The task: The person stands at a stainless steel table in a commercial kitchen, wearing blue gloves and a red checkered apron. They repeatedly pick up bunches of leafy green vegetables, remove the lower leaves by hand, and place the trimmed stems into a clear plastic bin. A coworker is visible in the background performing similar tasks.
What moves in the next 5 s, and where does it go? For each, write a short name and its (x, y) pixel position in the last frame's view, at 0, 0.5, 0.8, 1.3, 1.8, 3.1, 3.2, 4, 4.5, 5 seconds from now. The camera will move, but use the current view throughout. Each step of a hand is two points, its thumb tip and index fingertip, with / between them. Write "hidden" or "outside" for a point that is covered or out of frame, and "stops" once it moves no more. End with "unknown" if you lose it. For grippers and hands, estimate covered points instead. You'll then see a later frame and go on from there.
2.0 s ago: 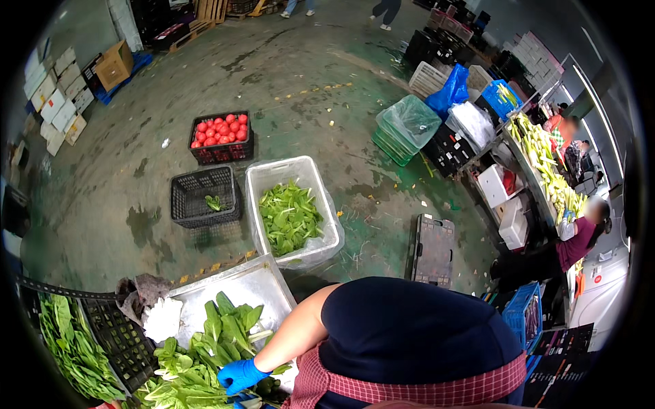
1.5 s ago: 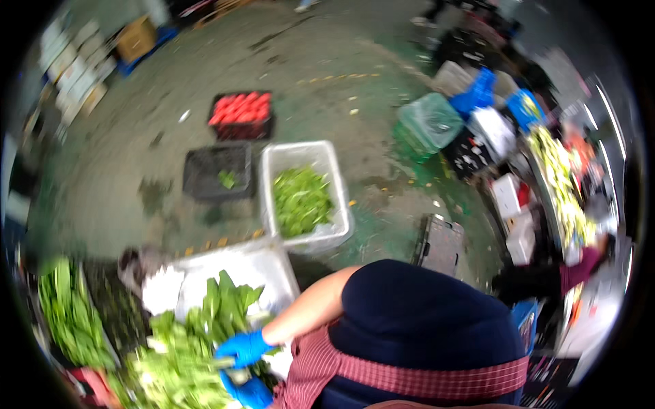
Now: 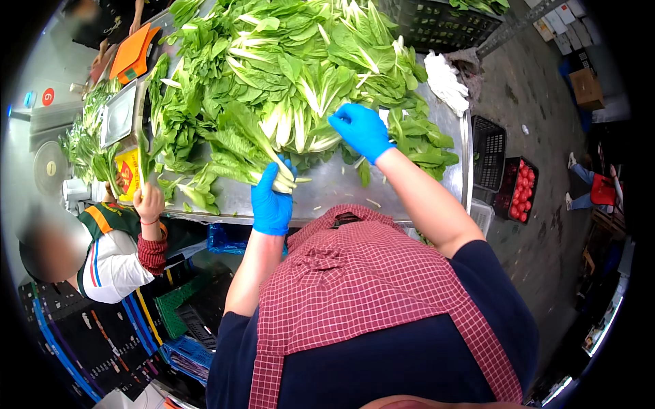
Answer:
bunch of leafy greens: (249, 151) (259, 148) (270, 140) (293, 117) (294, 124) (294, 132) (294, 132) (228, 181) (231, 187) (234, 188)
bunch of leafy greens: hidden hidden hidden hidden hidden hidden hidden (347, 52) (355, 51) (334, 97)
left hand: (272, 167)/(275, 156) (283, 167)/(282, 157) (293, 158)/(291, 148) (321, 143)/(317, 132) (324, 146)/(322, 141) (322, 158)/(319, 148) (325, 157)/(321, 148) (250, 205)/(240, 194) (242, 209)/(204, 197) (350, 146)/(349, 133)
right hand: (332, 123)/(340, 117) (321, 111)/(333, 115) (326, 112)/(333, 112) (351, 137)/(349, 131) (351, 153)/(350, 127) (330, 170)/(331, 165) (329, 174)/(330, 167) (373, 110)/(370, 109) (379, 79)/(384, 75) (364, 148)/(357, 152)

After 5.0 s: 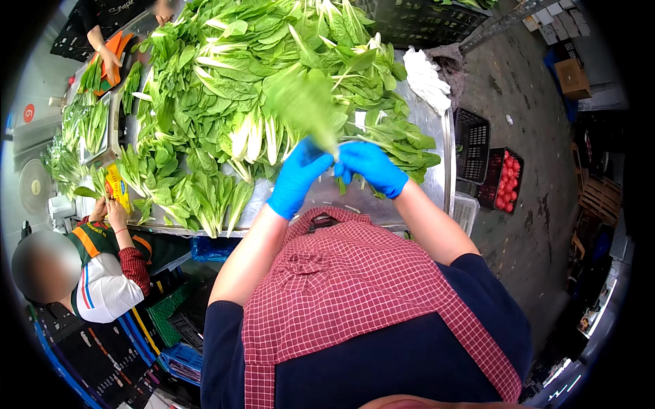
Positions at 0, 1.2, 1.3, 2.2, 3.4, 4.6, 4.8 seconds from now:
bunch of leafy greens: (305, 107) (239, 141) (237, 137) (261, 154) (275, 147) (244, 158) (272, 148)
left hand: (325, 158)/(324, 143) (278, 145)/(281, 136) (276, 140)/(279, 132) (297, 163)/(299, 154) (311, 158)/(310, 145) (271, 162)/(270, 152) (292, 170)/(288, 159)
right hand: (340, 157)/(333, 161) (344, 61)/(330, 48) (353, 72)/(337, 57) (377, 98)/(363, 90) (323, 166)/(326, 147) (361, 150)/(344, 156) (320, 180)/(313, 185)

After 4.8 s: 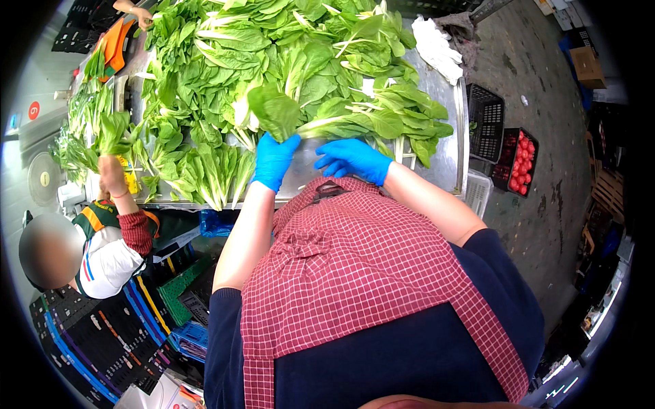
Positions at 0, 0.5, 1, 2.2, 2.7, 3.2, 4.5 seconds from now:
bunch of leafy greens: (274, 115) (282, 132) (246, 137) (274, 107) (264, 106) (271, 108) (227, 127)
left hand: (297, 138)/(292, 127) (296, 157)/(288, 144) (280, 151)/(273, 133) (301, 128)/(287, 112) (295, 124)/(280, 109) (308, 135)/(292, 112) (286, 134)/(266, 106)
right hand: (326, 147)/(319, 153) (313, 171)/(302, 165) (314, 145)/(307, 144) (318, 146)/(327, 148) (321, 142)/(313, 137) (307, 143)/(310, 128) (313, 131)/(308, 130)

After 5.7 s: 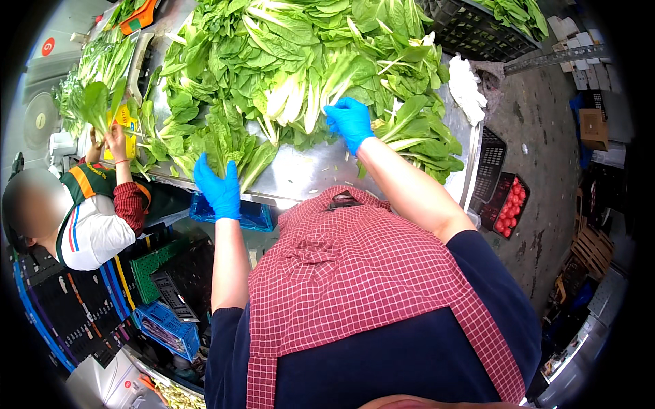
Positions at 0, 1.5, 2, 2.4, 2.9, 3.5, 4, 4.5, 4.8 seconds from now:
bunch of leafy greens: hidden (317, 137) (255, 158) (267, 147) (348, 120) (327, 119) (236, 109) (276, 115) (293, 113)
left hand: (231, 163)/(204, 154) (349, 144)/(346, 134) (285, 162)/(283, 146) (287, 149)/(295, 143) (366, 144)/(365, 135) (350, 132)/(349, 124) (259, 115)/(252, 105) (304, 131)/(303, 114) (318, 132)/(315, 121)
right hand: (328, 108)/(328, 114) (397, 146)/(396, 139) (309, 132)/(310, 138) (351, 138)/(347, 141) (362, 176)/(360, 173) (359, 157)/(354, 157) (330, 141)/(332, 124) (336, 125)/(337, 116) (391, 129)/(386, 125)

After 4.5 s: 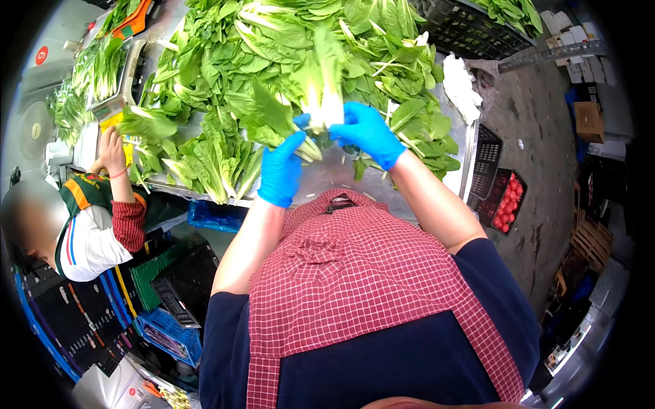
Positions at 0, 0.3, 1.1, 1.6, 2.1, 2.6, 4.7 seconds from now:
bunch of leafy greens: (271, 121) (291, 118) (329, 104) (281, 112) (285, 124) (308, 111) (203, 149)
left hand: (300, 136)/(299, 119) (314, 137)/(311, 125) (350, 134)/(348, 122) (304, 123)/(310, 118) (306, 132)/(311, 131) (328, 135)/(329, 123) (216, 155)/(172, 150)
right hand: (332, 129)/(333, 119) (388, 132)/(383, 127) (360, 158)/(359, 153) (380, 137)/(372, 135) (350, 136)/(355, 128) (360, 160)/(362, 151) (370, 144)/(358, 141)

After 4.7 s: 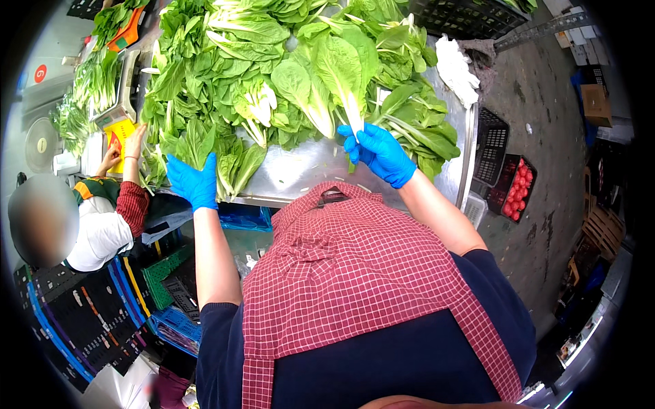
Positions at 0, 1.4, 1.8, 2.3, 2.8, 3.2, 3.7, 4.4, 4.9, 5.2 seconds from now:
bunch of leafy greens: (345, 80) (270, 112) (298, 100) (290, 98) (210, 138) (219, 131) (226, 99) (257, 97) (316, 95) (309, 98)
left hand: (211, 156)/(169, 154) (306, 137)/(304, 127) (316, 138)/(312, 126) (322, 146)/(323, 133) (247, 147)/(247, 134) (257, 148)/(252, 133) (264, 126)/(262, 115) (294, 134)/(294, 122) (336, 133)/(342, 122) (336, 131)/(338, 126)
right hand: (357, 134)/(346, 132) (327, 139)/(335, 131) (334, 151)/(340, 146) (346, 147)/(344, 144) (317, 134)/(315, 130) (265, 110)/(283, 103) (265, 95)/(275, 104) (381, 107)/(382, 108) (358, 142)/(354, 138) (351, 145)/(355, 142)

